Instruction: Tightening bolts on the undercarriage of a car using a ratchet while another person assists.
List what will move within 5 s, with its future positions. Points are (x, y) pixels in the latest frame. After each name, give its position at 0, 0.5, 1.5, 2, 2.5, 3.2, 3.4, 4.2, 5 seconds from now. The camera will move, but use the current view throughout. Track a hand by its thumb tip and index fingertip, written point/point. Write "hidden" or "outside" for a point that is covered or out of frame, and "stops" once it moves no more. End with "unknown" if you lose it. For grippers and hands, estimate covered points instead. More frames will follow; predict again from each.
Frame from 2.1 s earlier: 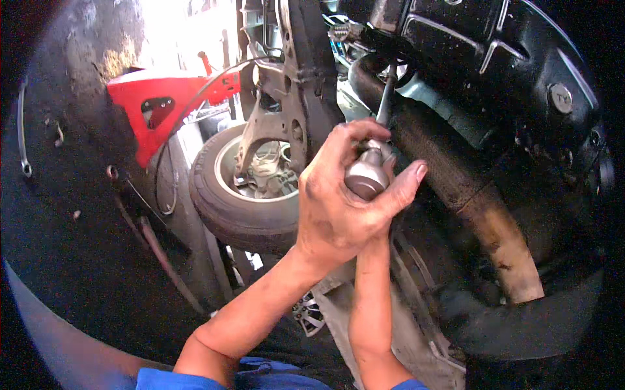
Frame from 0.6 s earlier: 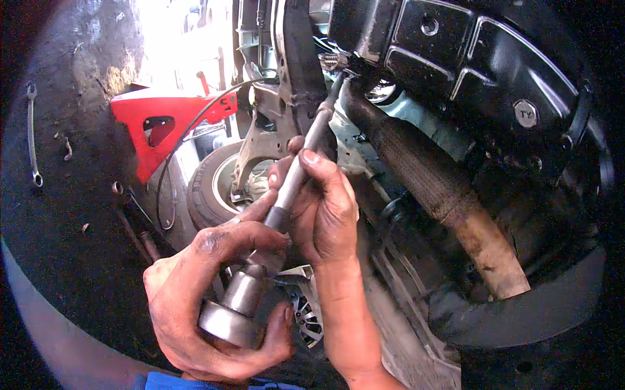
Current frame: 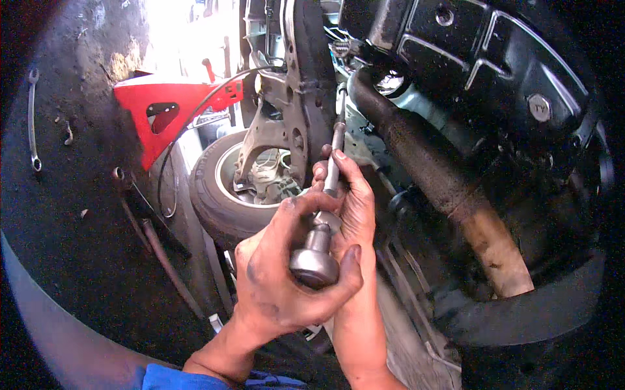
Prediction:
steel ratchet wrench with long extension bar: (318, 244) (319, 234) (349, 209) (351, 228) (354, 238) (354, 233) (350, 233) (348, 231) (334, 219)
left hand: (347, 254)/(325, 205) (334, 239)/(325, 204) (346, 225)/(343, 189) (351, 227)/(340, 194) (346, 235)/(333, 200) (332, 226)/(309, 173) (334, 230)/(312, 170) (342, 229)/(328, 197) (336, 225)/(327, 190)
right hand: (343, 153)/(327, 151) (344, 156)/(331, 156) (353, 143)/(339, 146) (349, 163)/(341, 153) (355, 145)/(342, 150) (345, 136)/(332, 145) (346, 139)/(335, 146) (340, 231)/(343, 217) (346, 153)/(335, 158)

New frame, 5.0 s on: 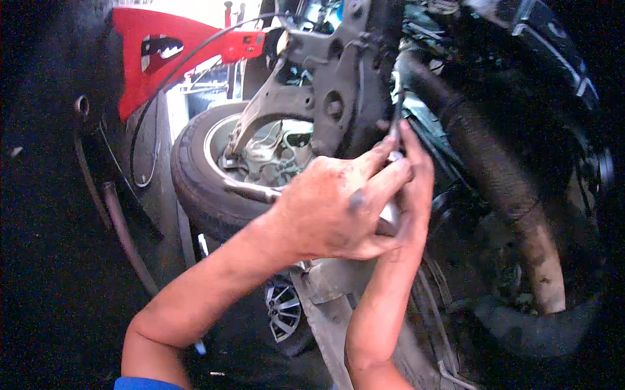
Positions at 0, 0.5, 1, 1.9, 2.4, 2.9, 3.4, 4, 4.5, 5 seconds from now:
steel ratchet wrench with long extension bar: (385, 211) (340, 246) (344, 231) (330, 207) (339, 179) (338, 181) (329, 196) (327, 197) (326, 204) (322, 193)
left hand: (394, 219)/(397, 167) (342, 222)/(352, 194) (288, 238)/(259, 218) (356, 150)/(357, 134) (394, 170)/(387, 162) (400, 171)/(388, 168) (412, 157)/(406, 159) (412, 163)/(402, 166) (414, 159)/(404, 165) (407, 158)/(406, 159)
right hand: (403, 130)/(384, 135) (351, 222)/(360, 181) (332, 202)/(332, 192) (311, 214)/(323, 182) (332, 187)/(354, 165) (327, 172)/(333, 159) (323, 199)/(327, 182) (320, 204)/(330, 188) (320, 208)/(324, 193) (346, 167)/(351, 140)

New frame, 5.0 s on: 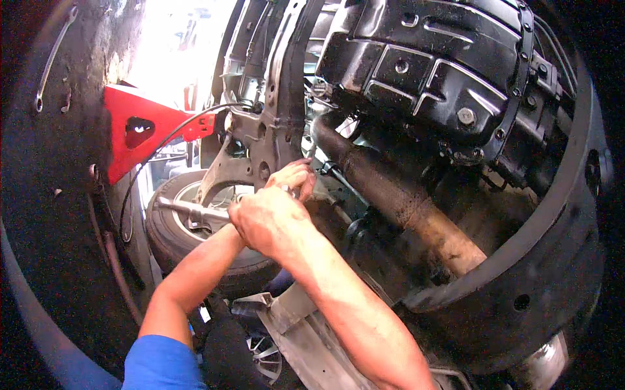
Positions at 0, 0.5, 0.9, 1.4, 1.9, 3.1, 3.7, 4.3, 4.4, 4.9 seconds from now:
steel ratchet wrench with long extension bar: (256, 216) (256, 210) (275, 194) (275, 198) (261, 204) (277, 199) (291, 201) (290, 195) (284, 195) (278, 194)
left hand: (312, 176)/(313, 179) (303, 174)/(303, 179) (308, 177)/(305, 178) (312, 174)/(303, 179) (307, 179)/(303, 177) (313, 179)/(308, 182) (313, 181)/(308, 179) (310, 178)/(305, 174) (304, 177)/(299, 175) (309, 178)/(306, 174)
right hand: (270, 194)/(270, 174) (250, 194)/(259, 180) (251, 179)/(266, 173) (251, 186)/(264, 184) (240, 199)/(252, 191) (247, 207)/(254, 198) (268, 191)/(275, 182) (267, 181)/(274, 176) (260, 178)/(270, 171) (253, 187)/(263, 180)

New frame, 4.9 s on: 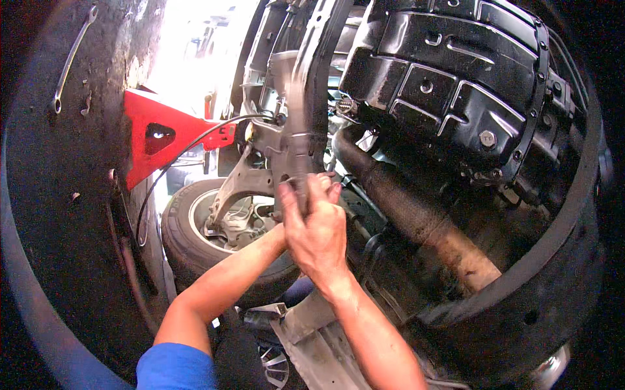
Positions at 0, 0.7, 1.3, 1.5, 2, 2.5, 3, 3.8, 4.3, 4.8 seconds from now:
steel ratchet wrench with long extension bar: (304, 207) (310, 215) (302, 212) (281, 231) (289, 215) (305, 207) (282, 218) (288, 216) (314, 215) (278, 225)
left hand: (334, 191)/(330, 187) (331, 187)/(328, 188) (337, 188)/(332, 186) (341, 187)/(333, 192) (327, 178)/(321, 179) (330, 186)/(327, 182) (327, 190)/(327, 181) (286, 217)/(298, 217) (332, 168)/(347, 175) (329, 173)/(339, 180)
right hand: (280, 200)/(290, 193) (279, 201)/(293, 196) (281, 199)/(293, 195) (272, 233)/(272, 224) (257, 198)/(265, 190) (281, 190)/(292, 187) (258, 207)/(275, 204) (269, 199)/(286, 199) (283, 196)/(299, 192) (265, 216)/(273, 209)

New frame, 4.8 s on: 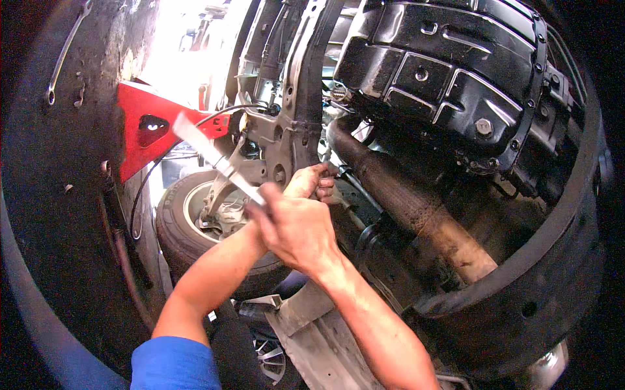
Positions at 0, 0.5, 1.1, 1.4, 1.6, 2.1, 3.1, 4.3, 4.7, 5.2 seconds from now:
steel ratchet wrench with long extension bar: (277, 214) (282, 221) (281, 220) (306, 201) (285, 211) (284, 203) (302, 200) (298, 195) (281, 222) (278, 224)
left hand: (330, 163)/(340, 170) (334, 161)/(341, 169) (333, 163)/(340, 172) (314, 157)/(318, 167) (334, 161)/(337, 169) (325, 164)/(328, 168) (317, 163)/(326, 171) (316, 163)/(322, 172) (337, 161)/(340, 175) (332, 160)/(337, 169)
right hand: (262, 205)/(271, 198) (266, 214)/(269, 205) (263, 219)/(265, 209) (278, 175)/(288, 174) (266, 205)/(272, 193) (270, 188)/(280, 175) (270, 186)/(286, 186) (280, 175)/(294, 174) (266, 209)/(276, 196) (264, 223)/(271, 217)

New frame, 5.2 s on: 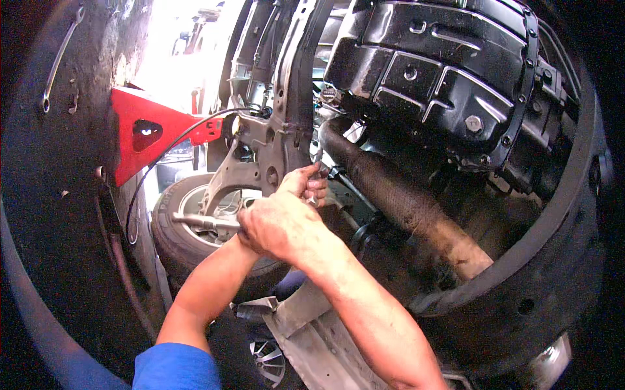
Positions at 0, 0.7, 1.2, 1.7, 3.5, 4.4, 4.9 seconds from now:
steel ratchet wrench with long extension bar: (266, 226) (262, 222) (265, 224) (269, 221) (259, 236) (253, 228) (270, 223)
left hand: (316, 162)/(322, 171) (313, 167)/(322, 175) (319, 167)/(331, 173) (315, 164)/(331, 169) (310, 172)/(330, 173) (255, 235)/(235, 207) (290, 261)/(296, 258)
right hand: (252, 225)/(258, 219) (241, 221)/(253, 216) (245, 223)/(256, 216) (244, 212)/(254, 202) (269, 210)/(277, 196) (244, 225)/(249, 215) (234, 198)/(245, 199)

